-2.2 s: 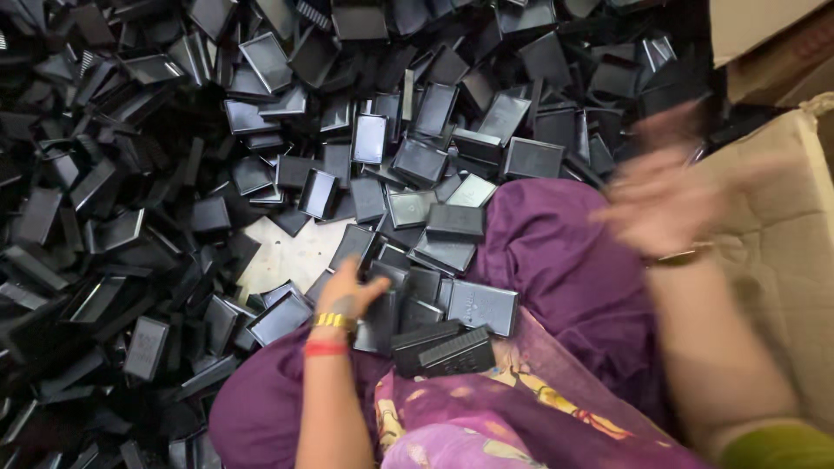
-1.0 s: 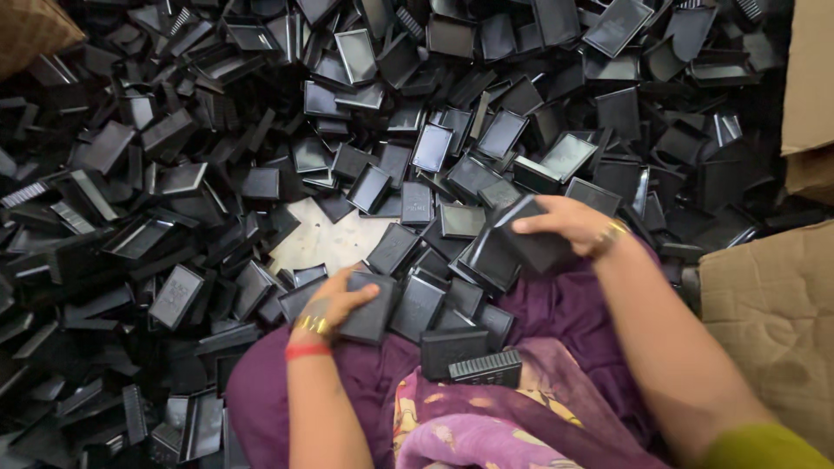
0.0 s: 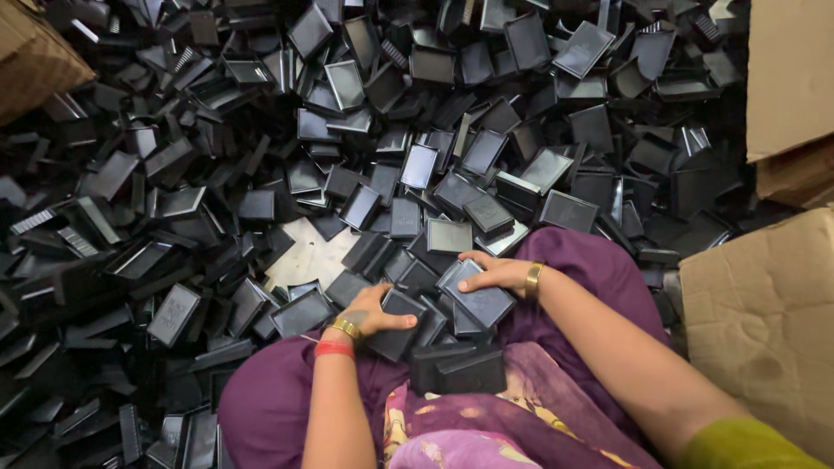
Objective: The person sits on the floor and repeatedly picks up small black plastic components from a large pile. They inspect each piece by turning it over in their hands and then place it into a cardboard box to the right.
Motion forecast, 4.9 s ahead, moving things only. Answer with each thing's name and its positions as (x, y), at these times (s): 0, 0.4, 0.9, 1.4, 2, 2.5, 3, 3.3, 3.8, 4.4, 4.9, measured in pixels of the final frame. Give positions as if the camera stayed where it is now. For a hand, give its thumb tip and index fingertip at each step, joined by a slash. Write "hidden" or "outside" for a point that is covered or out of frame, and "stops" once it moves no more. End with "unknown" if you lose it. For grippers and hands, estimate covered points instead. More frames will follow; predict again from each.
stack of black plastic covers: (476, 294) (489, 307) (597, 254) hidden hidden hidden hidden hidden hidden hidden hidden
stack of black plastic covers: (395, 326) (394, 328) (366, 319) (464, 313) hidden hidden hidden hidden hidden hidden hidden
stack of black plastic covers: hidden hidden hidden hidden hidden (444, 248) (484, 217) (490, 231) (451, 269) (452, 281) (765, 163)
stack of black plastic covers: hidden hidden hidden hidden hidden (369, 295) (382, 278) (389, 281) (392, 275) (409, 280) (370, 251)
left hand: (414, 324)/(389, 282) (411, 326)/(390, 290) (391, 327)/(368, 289) (455, 298)/(426, 259) (371, 285)/(324, 271) (371, 289)/(317, 272) (384, 265)/(366, 262) (389, 269)/(354, 255) (380, 254)/(374, 253) (410, 267)/(378, 245) (364, 239)/(344, 234)
right hand: (463, 288)/(457, 261) (475, 304)/(466, 269) (642, 227)/(598, 192) (517, 312)/(507, 246) (782, 205)/(701, 172) (449, 261)/(455, 213) (484, 217)/(509, 208) (491, 236)/(505, 216) (461, 278)/(461, 244) (450, 284)/(443, 268) (727, 156)/(716, 149)

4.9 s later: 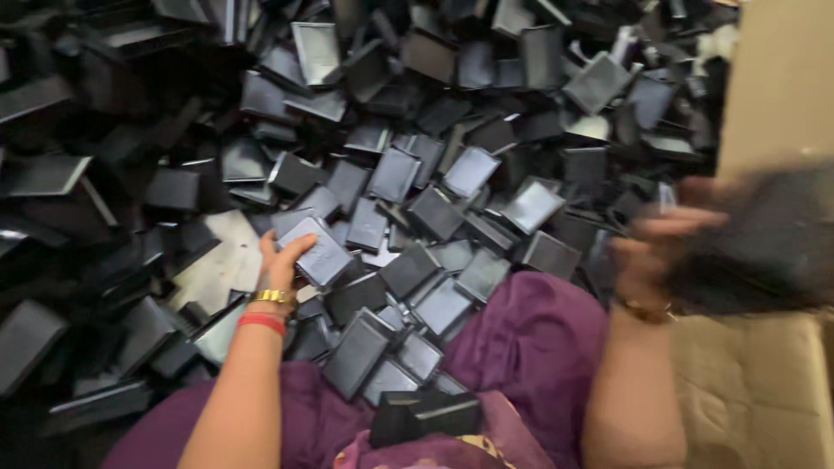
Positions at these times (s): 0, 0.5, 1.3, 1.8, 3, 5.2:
stack of black plastic covers: (315, 251) (435, 290) hidden hidden hidden hidden
stack of black plastic covers: hidden hidden (348, 262) (346, 259) (384, 291) hidden
stack of black plastic covers: hidden hidden hidden (454, 261) (446, 360) hidden
left hand: (311, 239)/(284, 226) (423, 288)/(397, 242) (343, 236)/(328, 248) (360, 262)/(319, 260) (385, 303)/(396, 285) outside/(672, 349)
right hand: (718, 229)/(717, 224) (442, 330)/(443, 270) (479, 256)/(453, 240) (447, 273)/(439, 244) (422, 364)/(418, 327) outside/(377, 427)

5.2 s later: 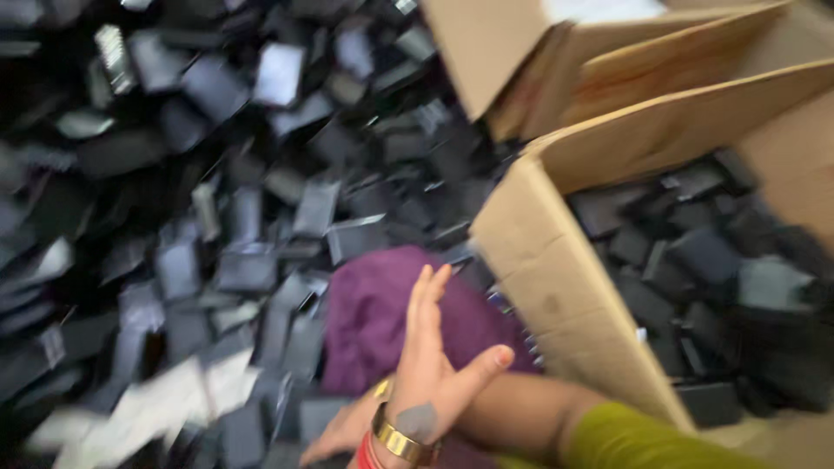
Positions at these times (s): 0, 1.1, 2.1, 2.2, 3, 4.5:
stack of black plastic covers: hidden (281, 442) (290, 391) (296, 387) hidden hidden
stack of black plastic covers: hidden hidden hidden hidden (294, 399) (277, 361)
left hand: (507, 354)/(437, 264) (281, 425)/(269, 415) (269, 377)/(234, 357) (263, 366)/(239, 347) (312, 399)/(281, 403) (268, 366)/(233, 350)
right hand: outside (343, 432)/(330, 386) (333, 384)/(302, 324) (331, 383)/(299, 317) (307, 353)/(284, 341) (282, 360)/(271, 308)

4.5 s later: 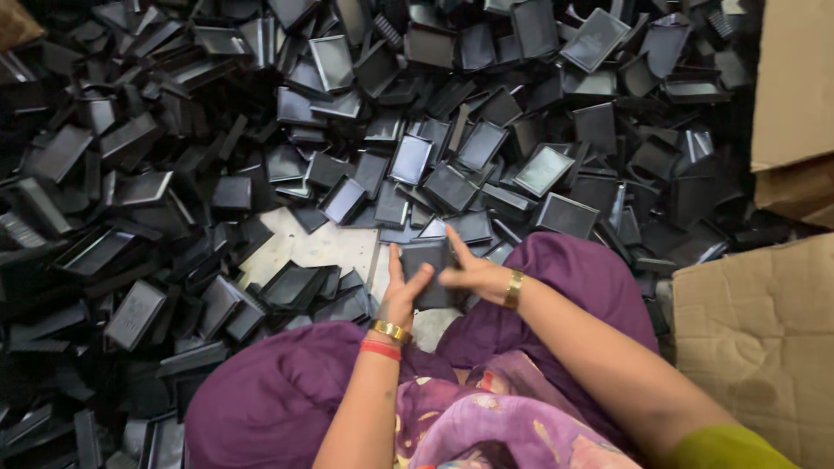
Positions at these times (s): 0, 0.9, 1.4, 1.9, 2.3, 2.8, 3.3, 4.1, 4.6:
stack of black plastic covers: hidden hidden hidden (427, 228) (418, 231) (415, 228) (419, 230) (407, 240) (415, 316)
left hand: (426, 271)/(399, 244) (302, 257)/(272, 296) (370, 245)/(356, 234) (388, 287)/(380, 271) (391, 300)/(384, 289) (391, 259)/(384, 258) (383, 258)/(360, 228) (420, 248)/(399, 237) (423, 278)/(411, 290)

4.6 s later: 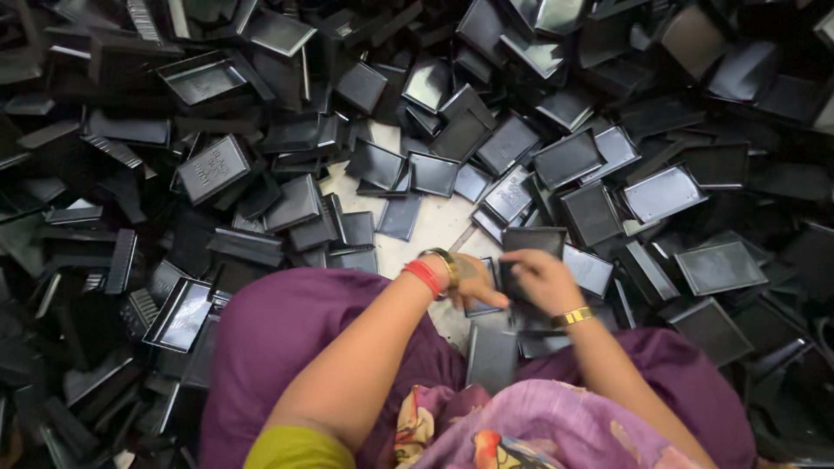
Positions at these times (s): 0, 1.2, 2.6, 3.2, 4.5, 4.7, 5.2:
ribbed black plastic stack: hidden (497, 240) (495, 232) (629, 198) (628, 234) (588, 234) (570, 260)
left hand: (496, 279)/(473, 278) (480, 249)/(462, 215) (443, 219)/(436, 223) (491, 253)/(495, 239) (470, 255)/(479, 241) (489, 249)/(485, 241) (509, 337)/(506, 315)
right hand: (514, 269)/(504, 256) (497, 301)/(483, 289) (481, 262)/(484, 259) (531, 257)/(539, 239) (590, 258)/(556, 274) (542, 256)/(519, 274) (552, 246)/(524, 282)

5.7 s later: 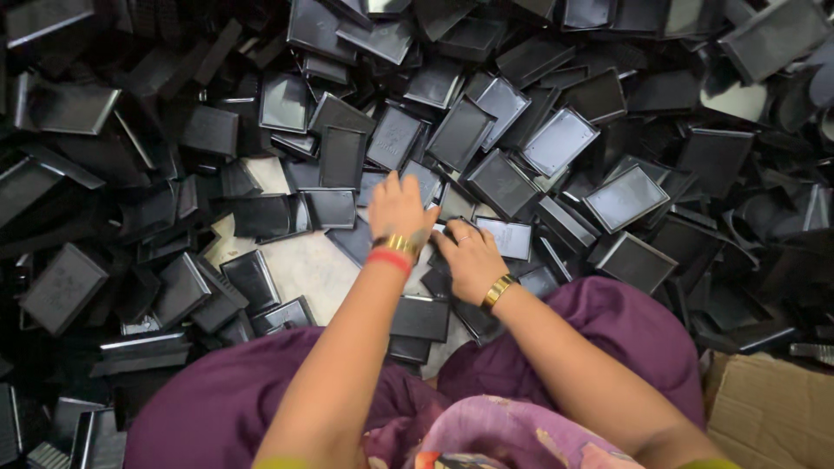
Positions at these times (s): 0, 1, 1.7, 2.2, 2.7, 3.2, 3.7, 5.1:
black plastic cover bundle: hidden hidden (441, 233) (441, 235) (455, 237) (438, 226) (440, 235) (449, 212)
left hand: (433, 211)/(408, 182) (380, 244)/(376, 242) (374, 236)/(375, 222) (352, 218)/(348, 200) (378, 238)/(384, 228) (416, 235)/(403, 203) (446, 252)/(415, 188) (410, 151)/(403, 113)
right hand: (459, 271)/(436, 233) (449, 265)/(456, 202) (439, 247)/(458, 194) (443, 242)/(455, 197) (459, 228)/(456, 194) (443, 239)/(442, 206) (457, 239)/(446, 212) (469, 205)/(451, 196)

